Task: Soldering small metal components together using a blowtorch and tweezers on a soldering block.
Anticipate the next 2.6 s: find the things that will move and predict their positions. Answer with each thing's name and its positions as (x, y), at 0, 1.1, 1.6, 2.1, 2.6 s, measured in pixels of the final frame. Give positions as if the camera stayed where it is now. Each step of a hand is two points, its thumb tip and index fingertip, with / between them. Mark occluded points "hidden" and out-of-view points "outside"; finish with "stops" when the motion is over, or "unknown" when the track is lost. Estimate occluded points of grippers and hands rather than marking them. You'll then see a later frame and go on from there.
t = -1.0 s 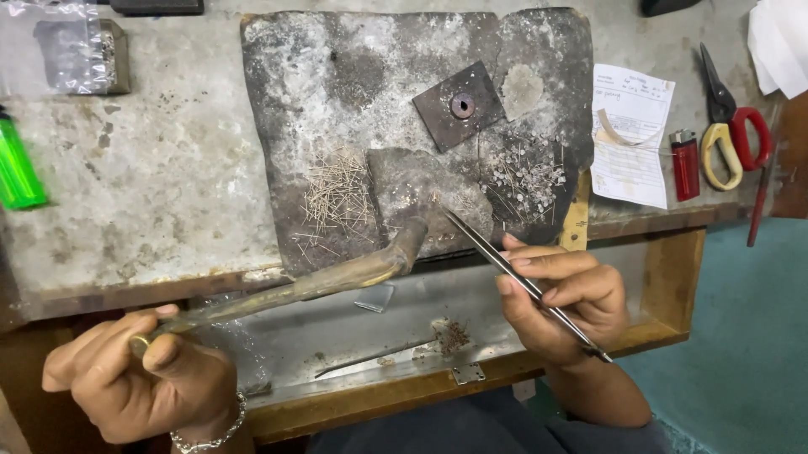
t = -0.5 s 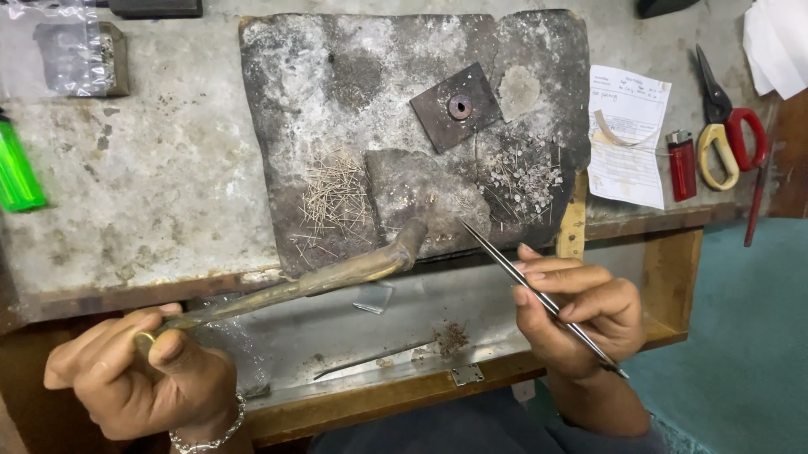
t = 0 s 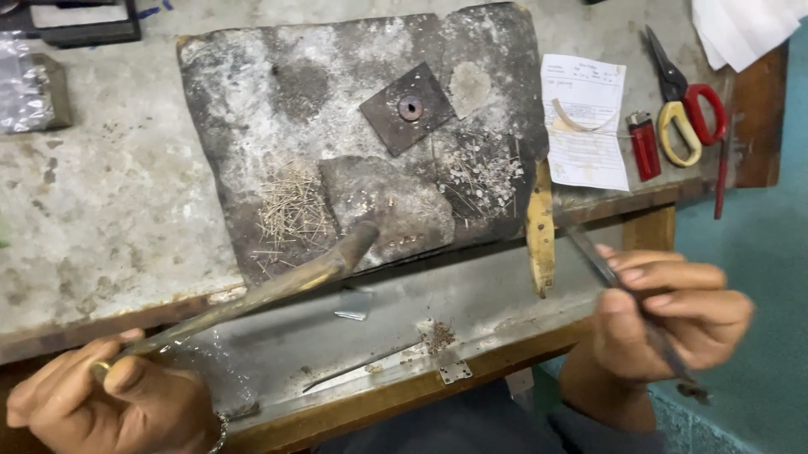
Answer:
brass blowtorch: (246, 303) (238, 288) (255, 296) (267, 313) (226, 291)
metal tweezers: (634, 309) (731, 124) (566, 333) (436, 361) (695, 153)
red lighter: (644, 146) (657, 150) (567, 299) (428, 318) (682, 140)
left hand: (112, 367)/(126, 349) (105, 352)/(107, 350) (119, 371)/(108, 359) (123, 390)/(116, 369) (74, 372)/(98, 371)
right hand: (611, 293)/(665, 304) (649, 162)/(659, 154) (541, 276)/(564, 241) (409, 299)/(427, 289) (683, 139)/(718, 131)

